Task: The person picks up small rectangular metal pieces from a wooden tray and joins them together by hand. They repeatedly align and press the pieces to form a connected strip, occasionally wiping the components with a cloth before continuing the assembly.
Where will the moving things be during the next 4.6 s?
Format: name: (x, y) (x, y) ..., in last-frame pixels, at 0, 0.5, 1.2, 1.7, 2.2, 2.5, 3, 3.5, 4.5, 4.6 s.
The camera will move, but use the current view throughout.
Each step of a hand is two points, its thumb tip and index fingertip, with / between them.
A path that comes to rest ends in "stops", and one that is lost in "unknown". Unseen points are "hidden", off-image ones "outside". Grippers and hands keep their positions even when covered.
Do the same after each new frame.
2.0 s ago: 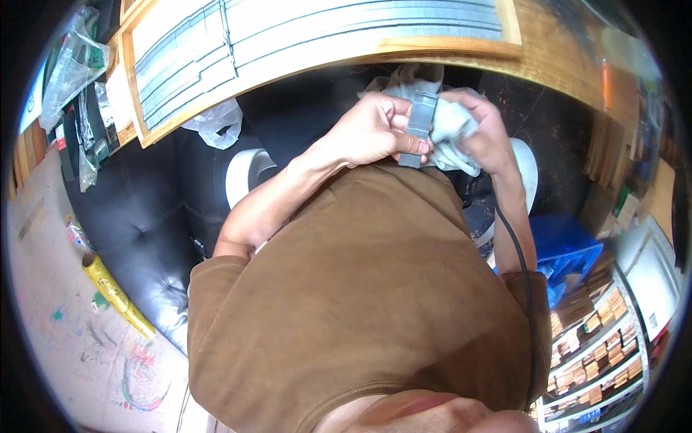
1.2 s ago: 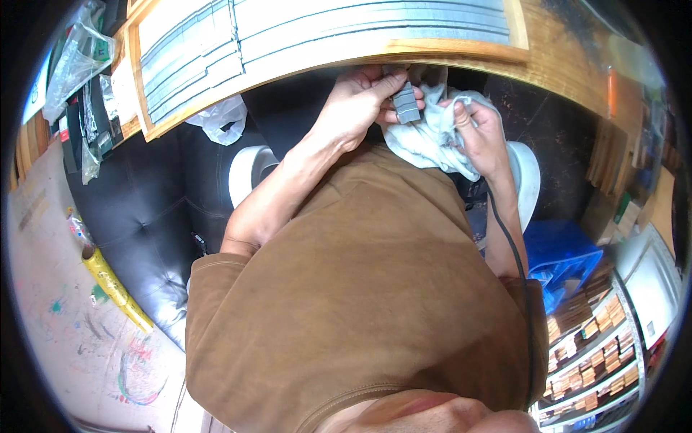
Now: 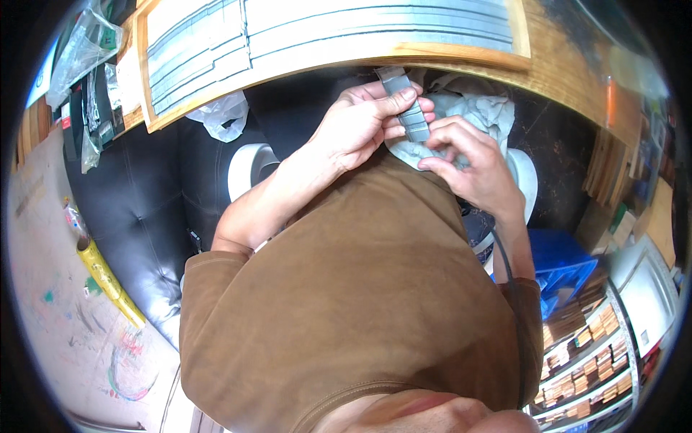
flat stack of metal needles: (405, 105) (417, 119) (408, 111) outside outside stops
left hand: (407, 87)/(417, 90) (420, 111)/(431, 116) (421, 126)/(424, 116) outside outside outside outside outside outside outside
right hand: (425, 164)/(430, 142) (407, 174)/(410, 162) (423, 160)/(435, 134) outside outside outside outside stops

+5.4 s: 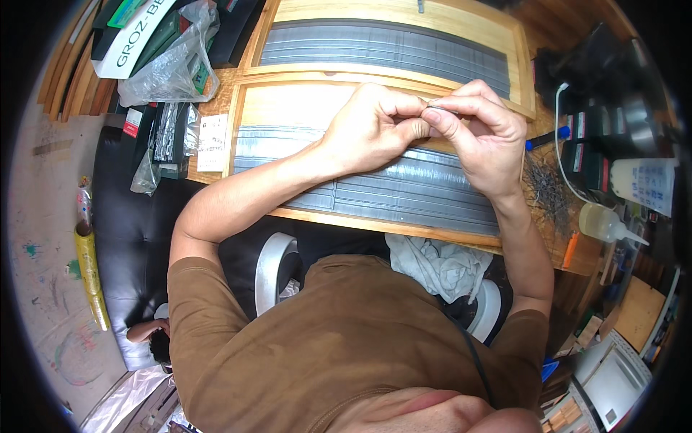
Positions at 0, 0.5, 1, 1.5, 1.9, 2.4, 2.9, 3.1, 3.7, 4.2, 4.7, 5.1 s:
flat stack of metal needles: (432, 116) (433, 114) (433, 114) (433, 118) (408, 102) (428, 117) stops
left hand: (438, 129)/(443, 123) (438, 129)/(440, 125) (438, 129)/(441, 123) (438, 122)/(445, 112) (429, 111)/(437, 91) (434, 122)/(442, 116) (437, 127)/(439, 128) (436, 126)/(436, 128) (434, 128)/(437, 126) (442, 131)/(445, 125) (436, 131)/(441, 130) (436, 134)/(443, 128)
right hand: (428, 116)/(430, 104) (431, 115)/(430, 106) (431, 111)/(429, 105) (439, 106)/(436, 101) (576, 158)/(575, 153) (435, 107)/(429, 98) (427, 115)/(424, 102) (426, 116)/(426, 98) (430, 117)/(426, 102) (434, 110)/(428, 102) (440, 117)/(440, 111) (436, 123)/(434, 111)

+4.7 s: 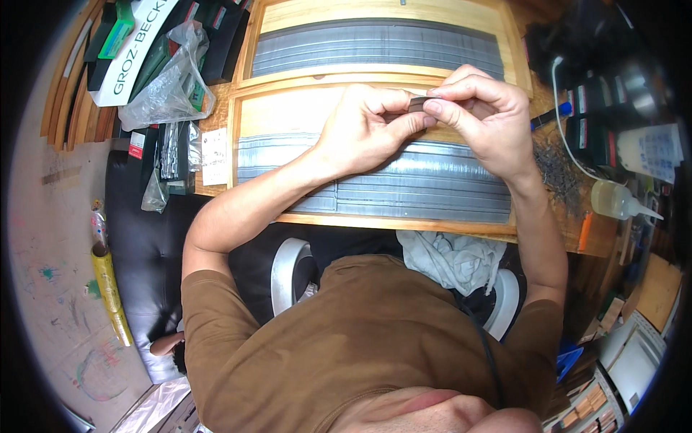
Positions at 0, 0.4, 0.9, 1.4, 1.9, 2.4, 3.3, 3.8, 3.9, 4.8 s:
flat stack of metal needles: (421, 107) (421, 111) (422, 115) (421, 117) (424, 111) (422, 113) (419, 113) (420, 285) (424, 260) (410, 264)
left hand: (429, 121)/(435, 120) (429, 124)/(437, 118) (430, 126)/(440, 116) (431, 126)/(433, 128) (428, 126)/(432, 116) (434, 123)/(440, 119) (425, 127)/(433, 118) (434, 283)/(438, 283) (434, 255)/(440, 258) (412, 269)/(419, 261)
right hand: (430, 107)/(429, 100) (427, 113)/(423, 101) (419, 119)/(414, 103) (417, 118)/(415, 105) (425, 110)/(422, 94) (420, 117)/(417, 101) (420, 108)/(414, 98) (428, 278)/(420, 271) (432, 247)/(424, 246) (407, 272)/(407, 261)

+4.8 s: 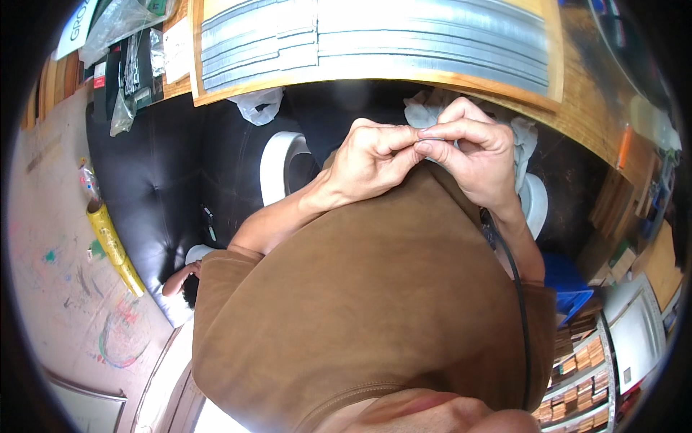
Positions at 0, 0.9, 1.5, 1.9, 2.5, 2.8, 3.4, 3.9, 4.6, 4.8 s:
flat stack of metal needles: (424, 141) (429, 128) (429, 132) (429, 134) (429, 134) (428, 133) (419, 125) (489, 59) (453, 2) (446, 176)
left hand: (426, 150)/(434, 139) (430, 140)/(434, 137) (430, 147)/(432, 141) (433, 146)/(438, 139) (435, 149)/(439, 136) (434, 148)/(439, 133) (435, 135)/(450, 117) (502, 79)/(512, 52) outside (467, 184)/(476, 178)
right hand: (420, 150)/(420, 134) (423, 135)/(424, 115) (422, 139)/(425, 123) (426, 142)/(429, 125) (429, 140)/(433, 128) (427, 137)/(429, 125) (620, 116)/(626, 111) (523, 47)/(525, 43) outside (454, 157)/(447, 133)

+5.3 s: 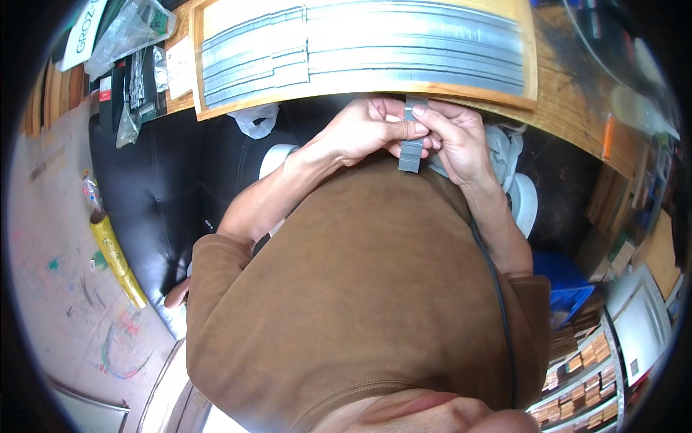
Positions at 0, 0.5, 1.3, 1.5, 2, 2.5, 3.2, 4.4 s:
flat stack of metal needles: (413, 135) (407, 139) (411, 139) (413, 144) outside (413, 131) (408, 145) (406, 140)
left hand: (425, 127)/(431, 127) (413, 149)/(419, 139) (414, 151)/(420, 139) (411, 152)/(427, 139) outside (414, 147)/(426, 114) (406, 153)/(417, 142) (411, 149)/(410, 151)
right hand: (417, 111)/(409, 110) (403, 144)/(403, 133) (405, 148)/(408, 134) (406, 154)/(408, 135) outside (406, 180)/(398, 112) (403, 154)/(400, 139) (405, 148)/(404, 132)

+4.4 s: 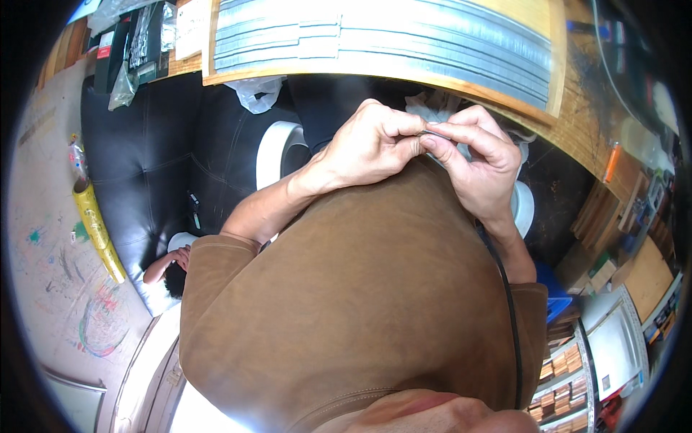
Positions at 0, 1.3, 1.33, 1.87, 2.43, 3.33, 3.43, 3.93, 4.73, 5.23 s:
flat stack of metal needles: (426, 133) (426, 132) (426, 132) (428, 133) (427, 131) (424, 131) (423, 131) (419, 127) outside outside
left hand: (428, 143)/(426, 145) (429, 141)/(430, 141) (428, 141)/(430, 142) (428, 146)/(432, 137) (430, 145)/(438, 128) (429, 146)/(436, 130) (428, 146)/(435, 130) (426, 140)/(435, 127) (438, 13)/outside outside
right hand: (425, 141)/(428, 125) (423, 141)/(426, 126) (423, 141)/(425, 126) (428, 142)/(428, 125) (433, 137)/(436, 122) (436, 136)/(441, 133) (435, 135)/(440, 132) (474, 128)/(479, 129) (478, 4)/outside outside

